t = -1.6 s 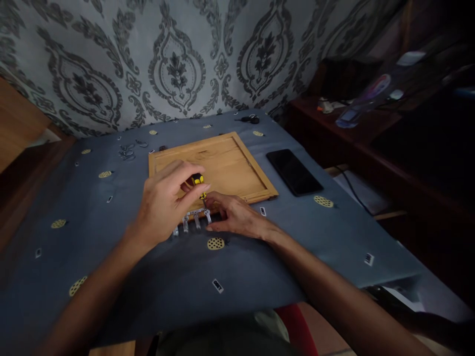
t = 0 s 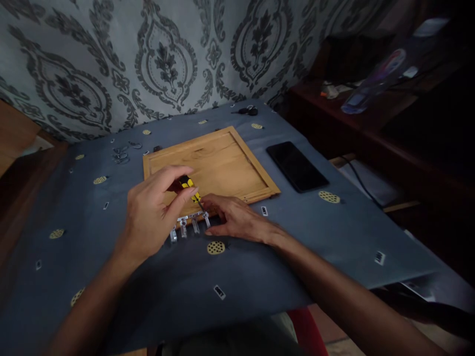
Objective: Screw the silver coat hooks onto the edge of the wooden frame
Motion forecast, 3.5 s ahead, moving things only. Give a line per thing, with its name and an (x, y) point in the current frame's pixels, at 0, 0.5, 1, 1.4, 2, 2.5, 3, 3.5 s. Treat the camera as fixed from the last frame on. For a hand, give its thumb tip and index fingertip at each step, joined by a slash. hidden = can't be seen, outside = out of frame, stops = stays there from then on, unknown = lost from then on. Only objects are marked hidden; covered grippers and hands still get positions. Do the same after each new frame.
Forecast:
left hand: (193, 187)/(196, 175) (196, 187)/(198, 178) (193, 188)/(198, 177) (192, 191)/(196, 180) (193, 192)/(197, 179) (193, 191)/(197, 180) (193, 192)/(199, 181) (194, 193)/(201, 184)

